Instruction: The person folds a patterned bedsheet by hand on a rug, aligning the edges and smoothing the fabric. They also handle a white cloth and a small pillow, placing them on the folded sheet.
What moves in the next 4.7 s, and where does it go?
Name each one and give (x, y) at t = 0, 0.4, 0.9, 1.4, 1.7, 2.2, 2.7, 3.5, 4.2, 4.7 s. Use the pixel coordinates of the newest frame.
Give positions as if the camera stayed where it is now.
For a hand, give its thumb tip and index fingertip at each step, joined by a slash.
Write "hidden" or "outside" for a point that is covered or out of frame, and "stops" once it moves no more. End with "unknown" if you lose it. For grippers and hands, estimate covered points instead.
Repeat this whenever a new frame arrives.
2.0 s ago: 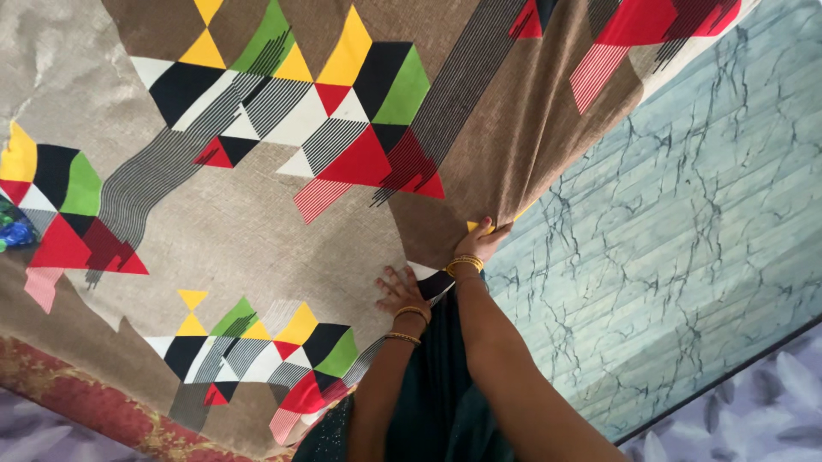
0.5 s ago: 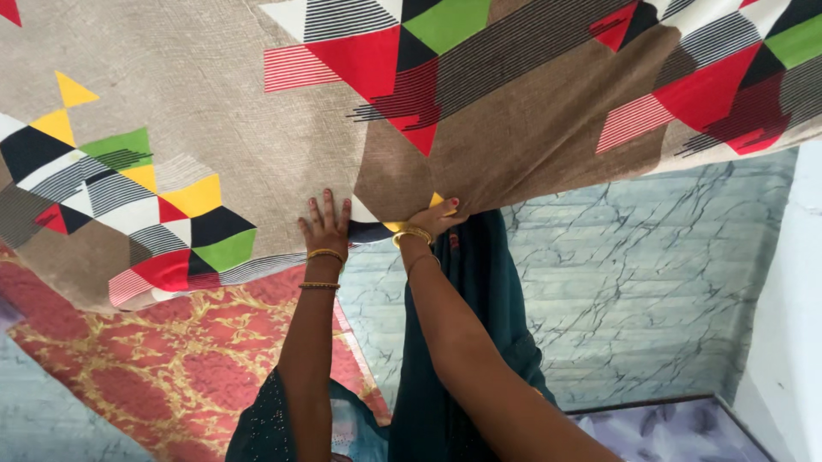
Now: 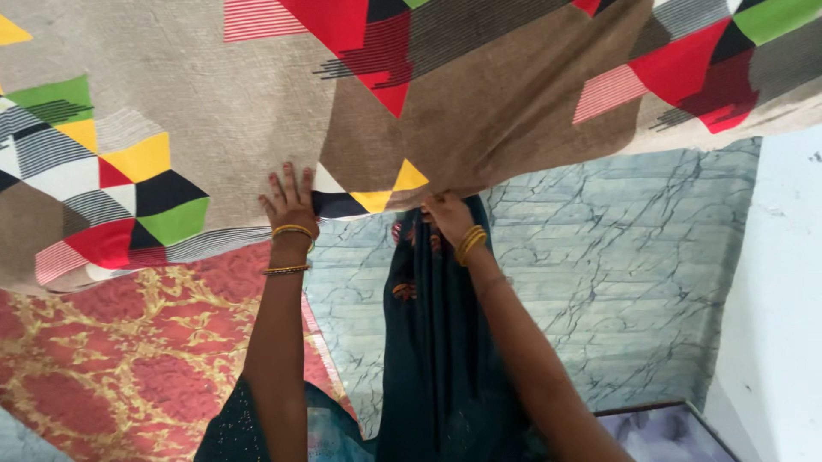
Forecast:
geometric patterned bedsheet: (379, 90) (384, 111) (389, 116) (379, 91) (377, 72) (392, 54) (394, 50) (424, 86) (493, 86) (521, 80)
left hand: (320, 216)/(306, 167) (433, 207)/(423, 164) (434, 213)/(430, 170) (440, 208)/(434, 172) (462, 187)/(460, 144) (455, 192)/(462, 151) (449, 192)/(465, 151) (471, 190)/(465, 152) (583, 168)/(581, 125) (575, 165)/(587, 129)
right hand: (428, 195)/(431, 199) (486, 169)/(490, 163) (508, 192)/(509, 191) (507, 185)/(505, 179) (522, 136)/(528, 143) (517, 137)/(525, 143) (520, 136)/(526, 139) (517, 138)/(523, 136) (633, 131)/(645, 111) (650, 133)/(657, 133)

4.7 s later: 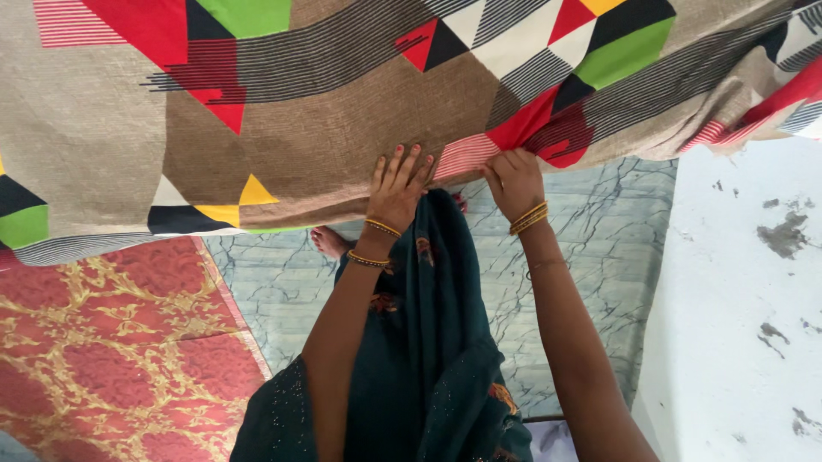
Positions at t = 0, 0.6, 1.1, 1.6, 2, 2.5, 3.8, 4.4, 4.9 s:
geometric patterned bedsheet: (353, 105) (364, 103) (360, 90) (378, 69) (384, 46) (373, 23) outside outside (443, 29)
left hand: (426, 192)/(430, 157) (441, 211)/(452, 181) (452, 181)/(448, 138) (465, 176)/(458, 125) (454, 160)/(461, 122) (465, 169)/(469, 132) (463, 171)/(470, 132) (498, 155)/(487, 116) (539, 155)/(524, 92)
right hand: (481, 168)/(489, 168) (491, 180)/(500, 185) (487, 171)/(493, 173) (477, 126)/(483, 101) (479, 126)/(482, 101) (479, 126)/(482, 101) (476, 129)/(482, 104) (499, 123)/(492, 102) (561, 128)/(563, 117)

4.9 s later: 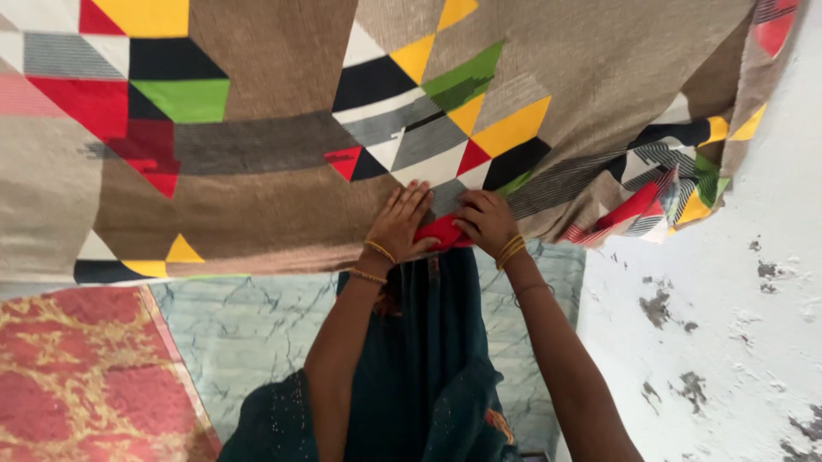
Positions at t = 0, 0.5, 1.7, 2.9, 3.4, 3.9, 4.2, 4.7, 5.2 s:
geometric patterned bedsheet: (360, 135) (376, 165) (394, 189) (365, 187) (379, 186) (381, 174) (384, 164) (426, 166) (441, 175)
left hand: (438, 243)/(428, 190) (452, 247)/(444, 197) (454, 252)/(444, 201) (446, 248)/(445, 224) (480, 241)/(471, 220) stops
right hand: (456, 223)/(458, 214) (468, 235)/(473, 232) (471, 242)/(481, 234) (496, 259)/(492, 266) (523, 226)/(524, 237) (524, 200)/(529, 208) stops

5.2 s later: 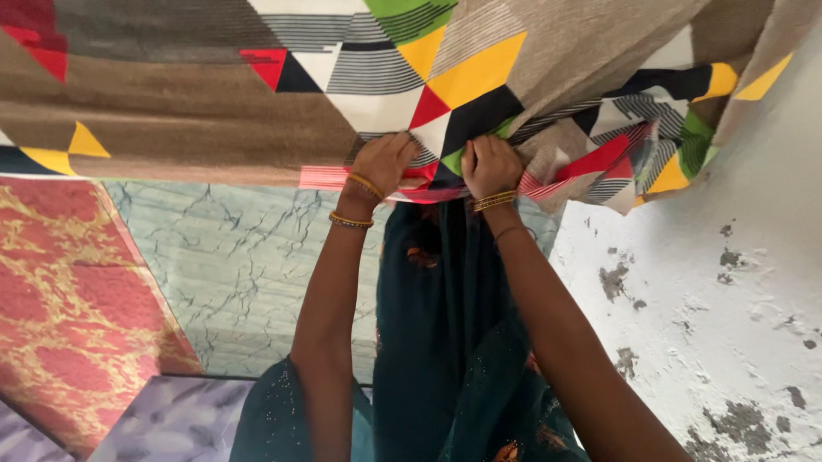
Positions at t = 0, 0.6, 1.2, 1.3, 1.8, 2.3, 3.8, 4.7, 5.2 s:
geometric patterned bedsheet: (379, 92) (384, 114) (383, 110) (376, 108) (376, 89) (386, 74) (401, 78) (432, 71) (434, 68)
left hand: (423, 181)/(413, 148) (460, 181)/(465, 166) (467, 195)/(476, 186) (470, 199)/(479, 191) (501, 187)/(504, 159) (519, 183)/(534, 129) (521, 181)/(537, 125) (549, 183)/(589, 160) (551, 185)/(585, 161)
right hand: (467, 142)/(475, 148) (511, 161)/(524, 151) (550, 191)/(562, 207) (558, 199)/(569, 216) (552, 196)/(556, 198) (583, 224)/(575, 221) (531, 315)/(521, 319) (653, 227)/(670, 207) (639, 233)/(639, 239)

